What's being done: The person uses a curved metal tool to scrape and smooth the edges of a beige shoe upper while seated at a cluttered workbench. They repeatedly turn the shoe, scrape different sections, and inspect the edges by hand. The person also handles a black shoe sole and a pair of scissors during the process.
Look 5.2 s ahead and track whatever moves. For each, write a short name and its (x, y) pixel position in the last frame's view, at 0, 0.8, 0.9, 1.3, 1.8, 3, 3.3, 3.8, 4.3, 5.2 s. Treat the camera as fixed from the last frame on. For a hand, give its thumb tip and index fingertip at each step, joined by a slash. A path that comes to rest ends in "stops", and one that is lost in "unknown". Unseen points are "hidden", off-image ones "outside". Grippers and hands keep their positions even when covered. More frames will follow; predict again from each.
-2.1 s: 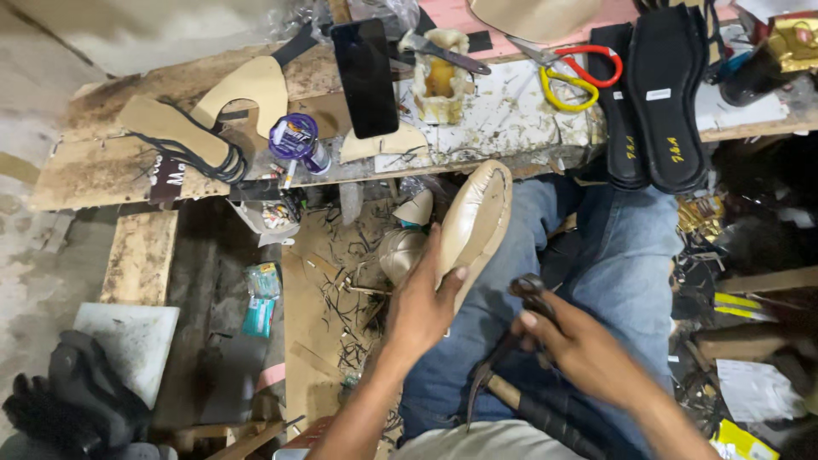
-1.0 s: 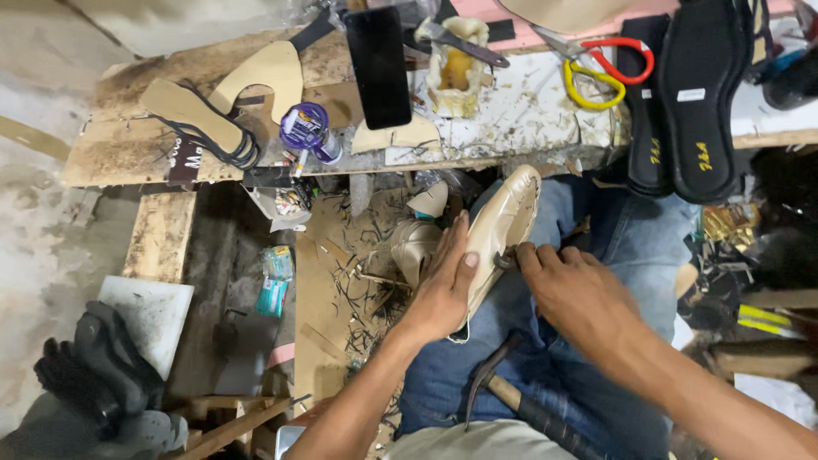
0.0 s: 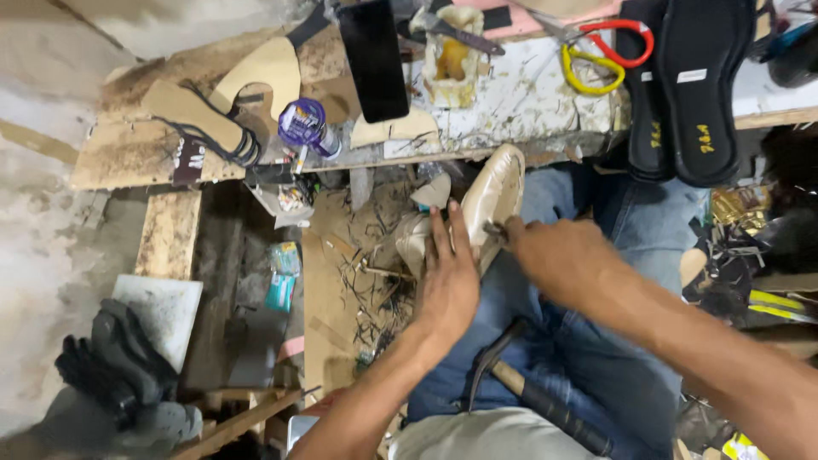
beige shoe on a last: (486, 215) (502, 214) (496, 210) (483, 223) (531, 246) (546, 262) (547, 259) (548, 264) (557, 262) (543, 268)
metal lasting pincers: (498, 233) (513, 229) (507, 228) (537, 278) (601, 413) stops
curved-head hammer with black grip: (524, 387) (524, 387) (524, 387) (524, 387) (524, 387) (509, 369) (508, 372) (649, 303) (572, 297) outside
left hand: (475, 251)/(448, 207) (494, 242)/(464, 199) (485, 239)/(459, 194) (469, 213)/(458, 193) (529, 240)/(541, 202) (503, 287)/(479, 232) (498, 273)/(478, 224) (509, 281)/(487, 233) (512, 289)/(489, 237) (496, 277)/(480, 239)
right hand: (535, 256)/(526, 232) (533, 250)/(541, 234) (527, 250)/(533, 233) (563, 294)/(556, 272) (568, 332)/(571, 245) (514, 347)/(527, 323) (505, 385)/(501, 364) (657, 321)/(628, 330) (591, 283)/(574, 287) outside

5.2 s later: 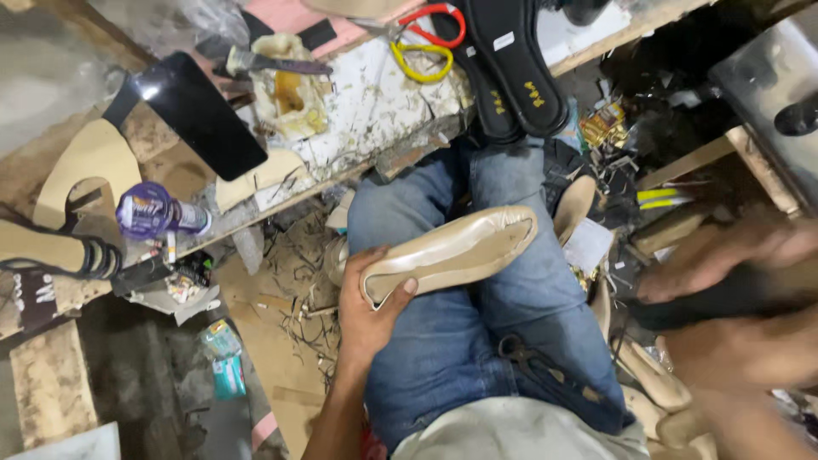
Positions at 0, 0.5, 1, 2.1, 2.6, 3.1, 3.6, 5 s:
beige shoe on a last: (450, 256) (443, 261) (435, 232) (429, 233) (456, 251) (455, 255) (444, 255) (368, 280)
curved-head hammer with black grip: (709, 304) (540, 260) (550, 262) (521, 239) (577, 213) (512, 287) (470, 377) (470, 377)
left hand: (411, 282)/(383, 252) (411, 286)/(383, 255) (384, 236)/(352, 218) (391, 237)/(359, 215) (423, 291)/(381, 242) (430, 300)/(386, 249) (413, 291)/(382, 234) (290, 282)/(305, 244)
right hand: (764, 257)/(684, 234) (537, 251)/(533, 283) (575, 269)/(553, 291) (531, 247)/(511, 285) (566, 231)/(535, 253) (496, 302)/(484, 320) (472, 308)/(463, 254) (360, 305)/(347, 268)

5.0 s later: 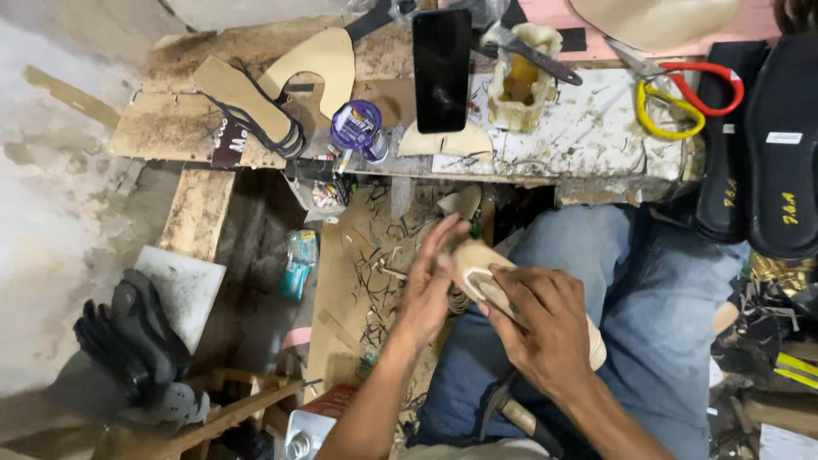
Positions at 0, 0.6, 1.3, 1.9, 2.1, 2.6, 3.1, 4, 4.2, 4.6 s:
beige shoe on a last: (505, 291) (618, 290) outside outside outside (779, 427) (580, 293) (548, 283) (551, 290) (552, 291)
left hand: (438, 253)/(459, 225) (554, 261)/(594, 254) (578, 290)/(601, 281) (576, 287)/(596, 276) (577, 287)/(596, 278) (650, 392)/(672, 307) (552, 307)/(543, 238) (504, 272)/(514, 235) (504, 279)/(511, 245) (505, 278)/(514, 249)
right hand: (485, 308)/(497, 271) (598, 366)/(643, 309) outside outside outside outside (583, 345)/(602, 270) (522, 307)/(529, 246) (529, 312)/(553, 235) (528, 316)/(529, 264)

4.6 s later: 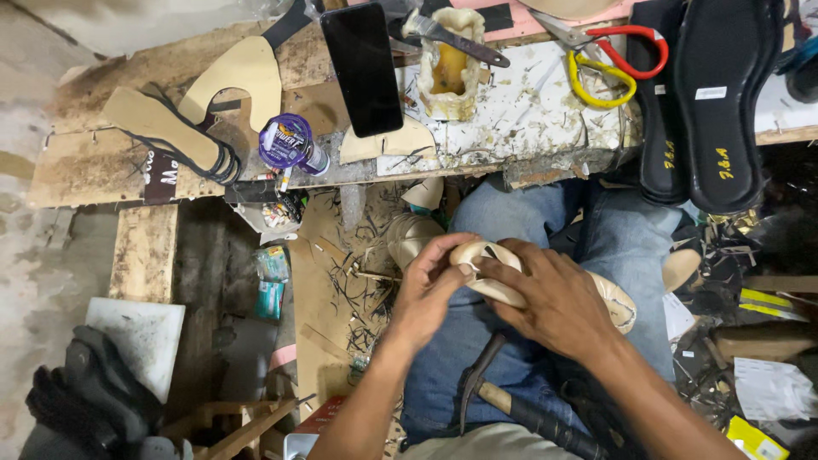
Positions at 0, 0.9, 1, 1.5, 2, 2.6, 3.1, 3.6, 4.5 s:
beige shoe on a last: (514, 279) (517, 281) (518, 283) (508, 288) (498, 353) (498, 353) (497, 355) (496, 351) (578, 286)
left hand: (467, 273)/(472, 241) (481, 287)/(469, 242) (484, 282)/(472, 241) (463, 214)/(497, 216) (491, 215)/(506, 242) (491, 222)/(508, 247) (494, 227)/(509, 248) (480, 224)/(496, 243) (525, 294)/(509, 239)
right hand: (494, 308)/(486, 257) (497, 310)/(507, 235) (497, 311)/(503, 239) (496, 333)/(528, 259) (537, 276)/(512, 254) (530, 295)/(499, 265) (530, 305)/(499, 267) (511, 301)/(502, 256) (518, 396)/(529, 381)

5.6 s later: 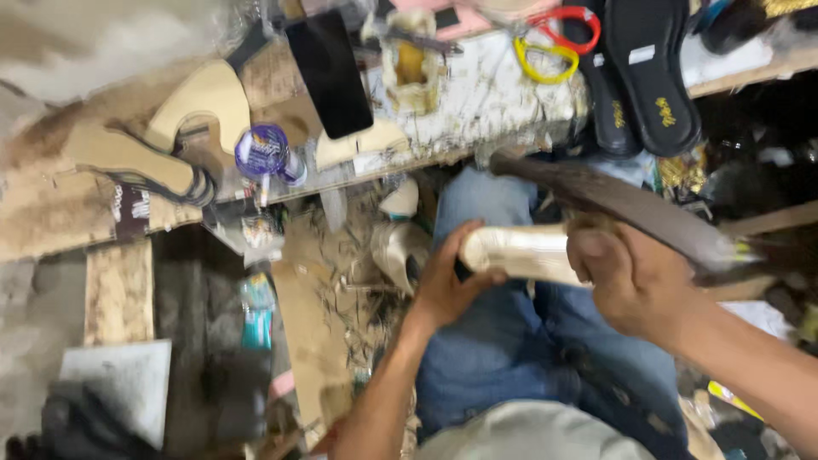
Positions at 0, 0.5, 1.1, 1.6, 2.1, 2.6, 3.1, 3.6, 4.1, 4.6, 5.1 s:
beige shoe on a last: (530, 253) (539, 255) (554, 238) (540, 251) (554, 250) (554, 264) (551, 253) (554, 242) (553, 242) (553, 245) (554, 252)
curved-head hammer with black grip: (607, 224) (567, 238) (542, 277) (581, 248) outside (757, 317) (690, 278) outside (668, 305) outside outside
left hand: (504, 276)/(479, 223) (500, 277)/(478, 226) (489, 271)/(471, 218) (489, 274)/(468, 226) (542, 277)/(548, 222) (531, 272)/(543, 233) (539, 278)/(547, 221) (544, 270)/(546, 224) (539, 263)/(545, 226) (532, 270)/(547, 225) (533, 274)/(551, 221)
right hand: (540, 234)/(525, 217) (568, 262)/(562, 248) (522, 288)/(517, 259) (568, 274)/(562, 247) (722, 317)/(685, 281) (741, 297)/(684, 303) (680, 290)/(643, 319) (739, 280)/(685, 298) (656, 309)/(635, 316) (810, 315)/(766, 300) (764, 295)/(717, 303)

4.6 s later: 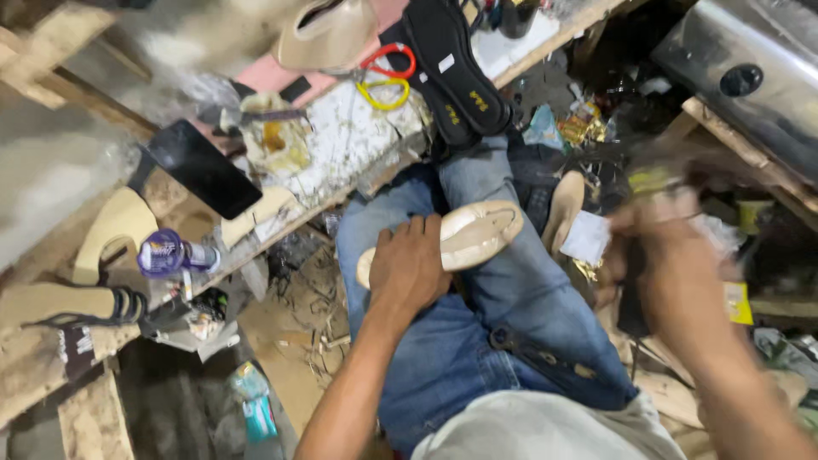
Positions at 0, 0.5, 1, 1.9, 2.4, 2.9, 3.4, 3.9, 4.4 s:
beige shoe on a last: (449, 240) (451, 246) (437, 209) (465, 272) (441, 248) (426, 272) (270, 317) (286, 279) (340, 271)
metal lasting pincers: (537, 356) (537, 356) hidden hidden hidden hidden hidden (500, 276) (463, 286)
curved-head hammer with black grip: (652, 217) (652, 194) (466, 364) (423, 367) (397, 368) stops
left hand: (442, 269)/(436, 226) (443, 272)/(435, 221) (443, 259)/(404, 190) (407, 248)/(472, 248) (438, 285)/(413, 220) (516, 258)/(505, 228) (184, 321)/(245, 279) (217, 248)/(274, 229) (365, 279)/(359, 234)
right hand: (625, 225)/(604, 224) (612, 220)/(589, 239) (483, 375)/(485, 348) (486, 190)/(461, 174) (492, 203)/(484, 200) (477, 197)/(470, 189) (500, 271)/(491, 267) (509, 291)/(498, 278) (480, 303)/(462, 285)

